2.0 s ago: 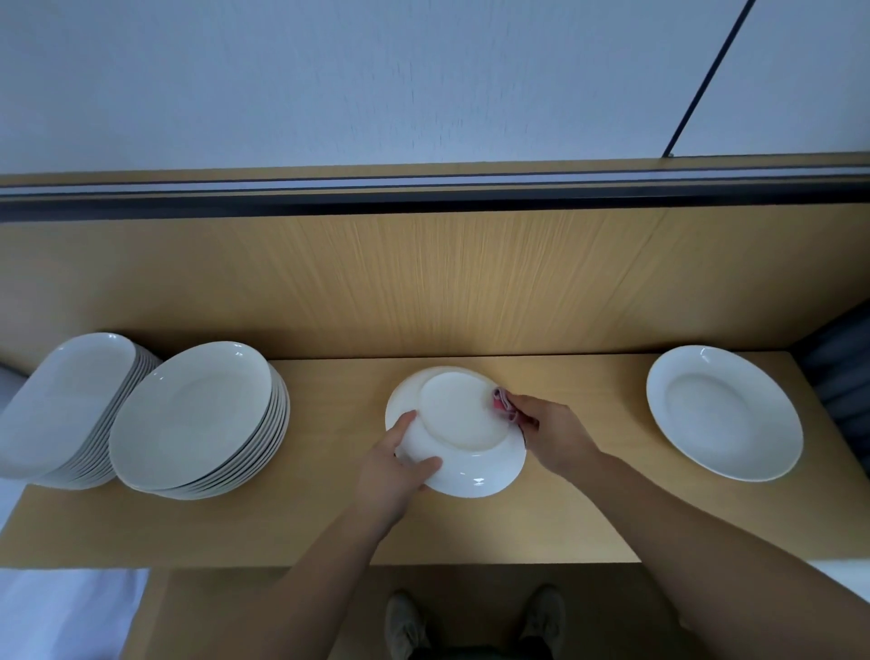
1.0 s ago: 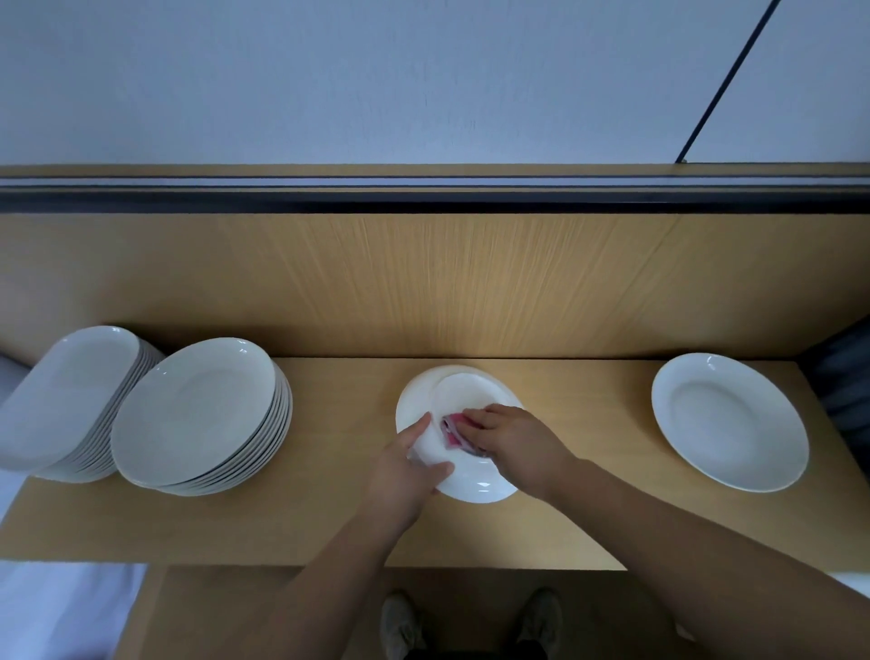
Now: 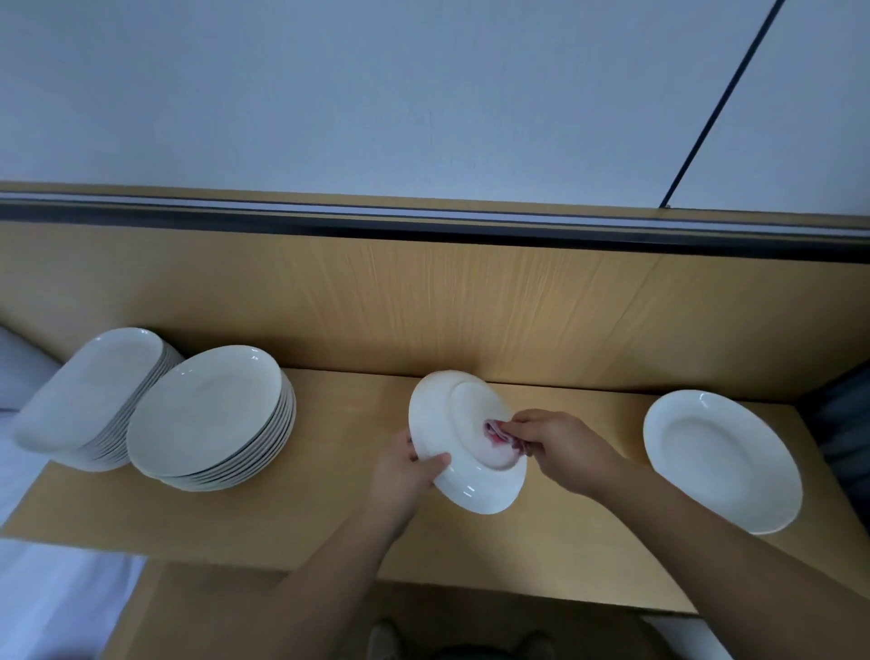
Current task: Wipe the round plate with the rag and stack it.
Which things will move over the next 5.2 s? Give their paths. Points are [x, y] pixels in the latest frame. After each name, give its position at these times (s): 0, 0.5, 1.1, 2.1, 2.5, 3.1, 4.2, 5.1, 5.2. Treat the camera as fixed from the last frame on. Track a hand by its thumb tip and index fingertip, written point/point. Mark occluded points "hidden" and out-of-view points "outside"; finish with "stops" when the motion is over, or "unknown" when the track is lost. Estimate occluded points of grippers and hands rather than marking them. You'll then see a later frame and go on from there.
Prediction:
white round plate: [466, 441] [434, 421] [247, 384] [206, 405] [204, 406] [197, 409] stops
white round plate: [722, 460] [722, 460] [722, 460] [722, 460] [722, 460] [722, 460] [767, 449] [513, 465] [484, 466]
pink rag: [500, 434] [499, 400] [396, 389] [352, 399] [380, 403] [458, 403] [757, 482] [539, 452] [507, 453]
left hand: [458, 454]/[439, 429] [422, 428]/[417, 408] [222, 439]/[229, 412] [197, 471]/[206, 470] [212, 455]/[223, 457] [337, 403]/[345, 384] [650, 433]/[648, 422] [441, 459]/[448, 454] [427, 459]/[433, 459]
right hand: [506, 442]/[496, 436] [532, 408]/[491, 397] [431, 391]/[388, 391] [383, 396]/[341, 395] [411, 404]/[370, 399] [495, 411]/[449, 402] [784, 499]/[751, 472] [569, 465]/[534, 449] [535, 464]/[501, 447]

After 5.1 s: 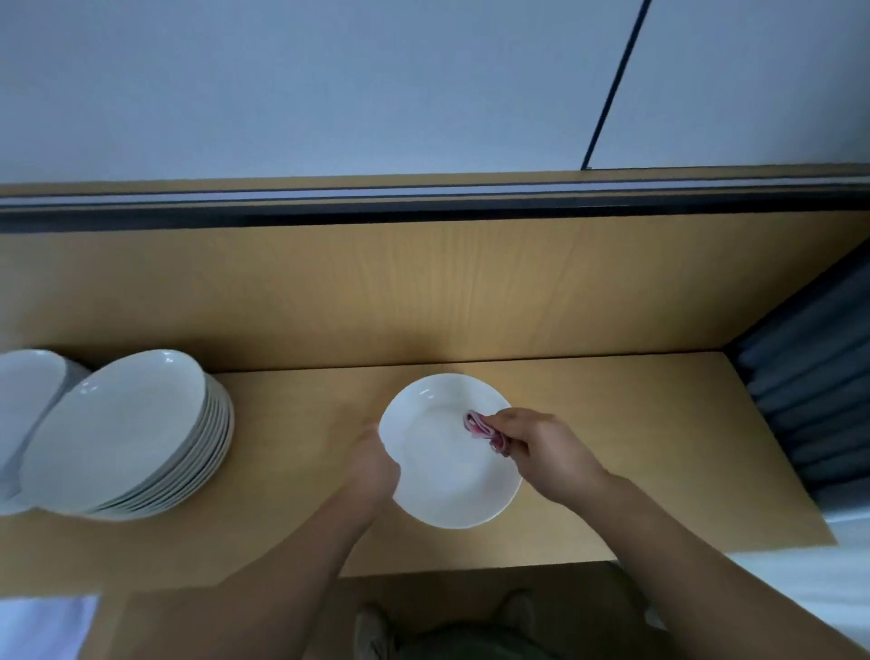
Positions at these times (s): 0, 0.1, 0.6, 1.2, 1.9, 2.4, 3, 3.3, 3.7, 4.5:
white round plate: [450, 450] [420, 456] [389, 458] [384, 451] [396, 455] [391, 455] [390, 459] [396, 462] [397, 467] [424, 457]
pink rag: [484, 430] [453, 435] [393, 419] [373, 440] [428, 489] [381, 424] [438, 467] [425, 515] [453, 470] [513, 410]
left hand: [389, 449]/[396, 443] [375, 451]/[379, 451] [346, 458]/[347, 449] [347, 470]/[360, 463] [338, 462]/[354, 438] [348, 489]/[370, 472] [362, 501]/[366, 476] [363, 505]/[362, 482] [381, 520]/[380, 486] [438, 487]/[446, 454]
right hand: [514, 439]/[478, 428] [480, 443]/[446, 430] [417, 421]/[380, 407] [385, 477]/[360, 439] [450, 505]/[433, 514] [401, 433]/[395, 450] [455, 482]/[444, 473] [445, 536]/[435, 525] [480, 473]/[472, 483] [528, 417]/[528, 425]

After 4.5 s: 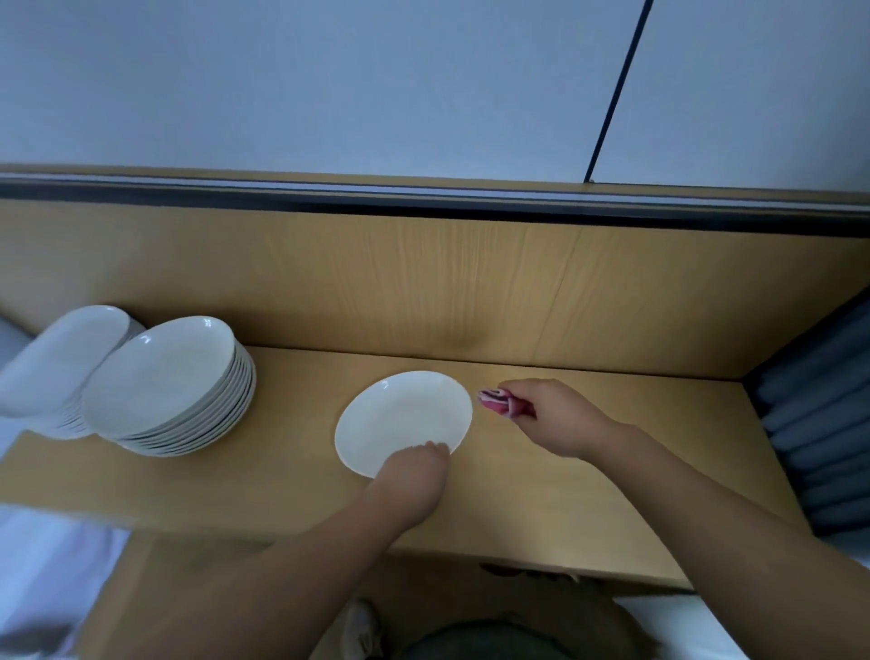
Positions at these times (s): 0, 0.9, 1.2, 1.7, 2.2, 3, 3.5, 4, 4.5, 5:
white round plate: [404, 423] [418, 414] [387, 416] [366, 428] [368, 427] [375, 434] [379, 430] [383, 424] [380, 421] [386, 418]
pink rag: [502, 401] [481, 351] [422, 350] [345, 357] [343, 363] [398, 379] [430, 396] [429, 388] [433, 420] [441, 418]
left hand: [424, 466]/[438, 439] [401, 369]/[408, 379] [369, 407]/[367, 358] [344, 425]/[339, 378] [343, 425]/[337, 379] [353, 446]/[345, 391] [359, 447]/[346, 390] [355, 431]/[346, 389] [363, 432]/[347, 387] [363, 428]/[355, 392]
right hand: [515, 410]/[513, 417] [487, 363]/[481, 366] [428, 360]/[431, 365] [355, 355]/[353, 346] [360, 364]/[340, 355] [410, 383]/[388, 382] [438, 404]/[426, 390] [434, 395]/[418, 383] [437, 426]/[428, 417] [444, 432]/[435, 406]

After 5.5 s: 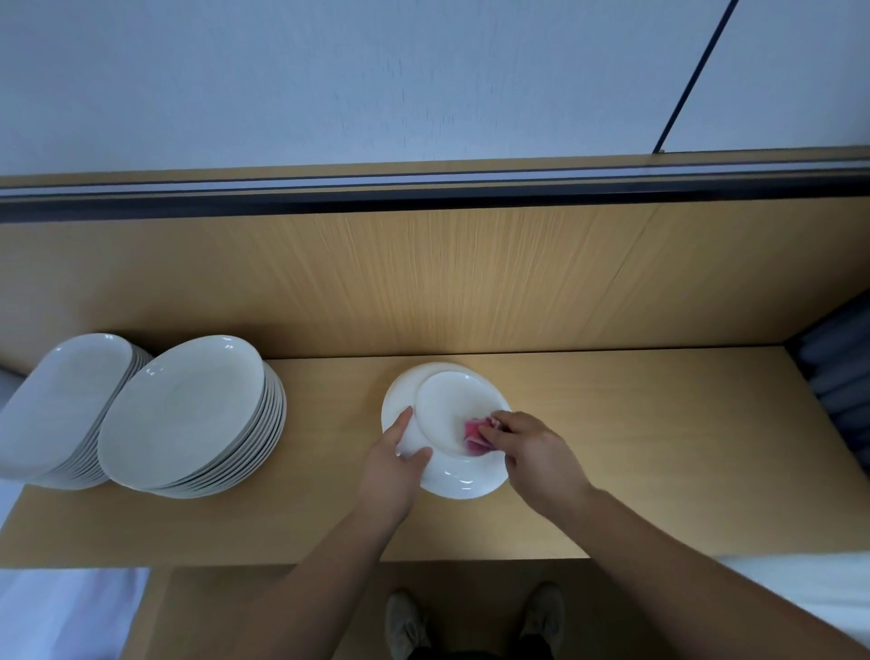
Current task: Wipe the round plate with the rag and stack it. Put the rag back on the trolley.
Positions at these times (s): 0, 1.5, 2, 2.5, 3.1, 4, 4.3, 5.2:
white round plate: [447, 430] [472, 422] [338, 383] [167, 414] [168, 412] hidden hidden hidden
pink rag: [478, 434] [507, 390] [465, 362] [378, 362] [347, 376] outside hidden hidden
left hand: [429, 447]/[412, 410] [457, 419]/[442, 398] [337, 431]/[324, 391] [179, 469]/[196, 424] [204, 460]/[215, 442] outside unknown
right hand: [508, 458]/[482, 435] [520, 391]/[494, 385] [490, 363]/[454, 357] [403, 361]/[370, 355] [372, 372]/[336, 367] outside unknown

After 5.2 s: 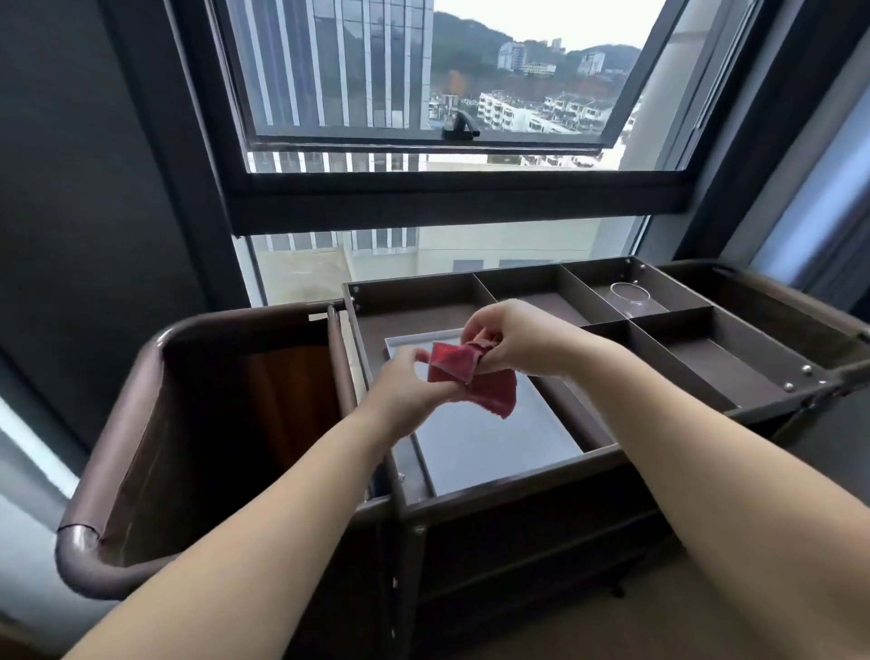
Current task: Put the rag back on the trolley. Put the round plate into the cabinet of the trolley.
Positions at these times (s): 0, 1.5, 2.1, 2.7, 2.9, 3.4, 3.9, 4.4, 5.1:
pink rag: [472, 377] [487, 355] [471, 404] [479, 400] stops
left hand: [475, 386]/[446, 363] [465, 386]/[476, 381] [424, 399]/[420, 389] [426, 354]/[423, 343] [381, 359]/[376, 349] outside unknown
right hand: [463, 371]/[461, 352] [469, 304]/[462, 311] [486, 367]/[480, 363] [477, 348]/[460, 334] [415, 349]/[397, 336] outside unknown

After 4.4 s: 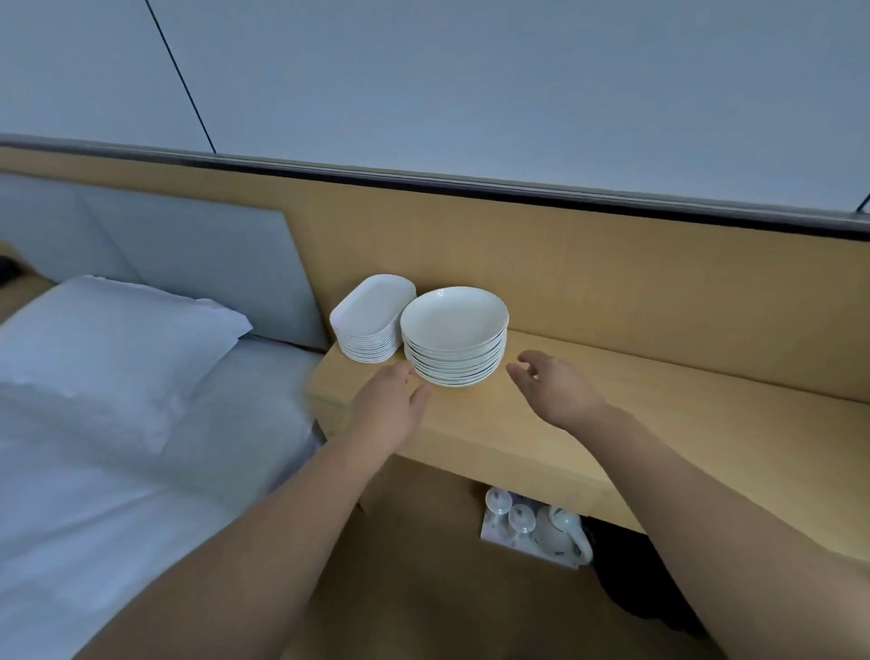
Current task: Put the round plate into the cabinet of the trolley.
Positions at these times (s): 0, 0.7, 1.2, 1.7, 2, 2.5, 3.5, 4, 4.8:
white round plate: [454, 320] [452, 323] [455, 327] [453, 323] [453, 313] [460, 292] [575, 403] hidden hidden
stack of white round plates: [455, 337] [453, 332] [456, 335] [454, 329] [454, 319] [460, 297] [579, 412] hidden hidden
left hand: [428, 380]/[413, 362] [429, 329]/[392, 313] [434, 330]/[394, 321] [433, 324]/[400, 314] [430, 313]/[399, 307] [439, 288]/[409, 287] [550, 354]/[567, 303] unknown
right hand: [509, 361]/[519, 356] [481, 309]/[499, 313] [480, 307]/[488, 309] [479, 304]/[485, 303] [480, 297]/[485, 292] [483, 273]/[495, 267] [606, 428]/[712, 447] unknown

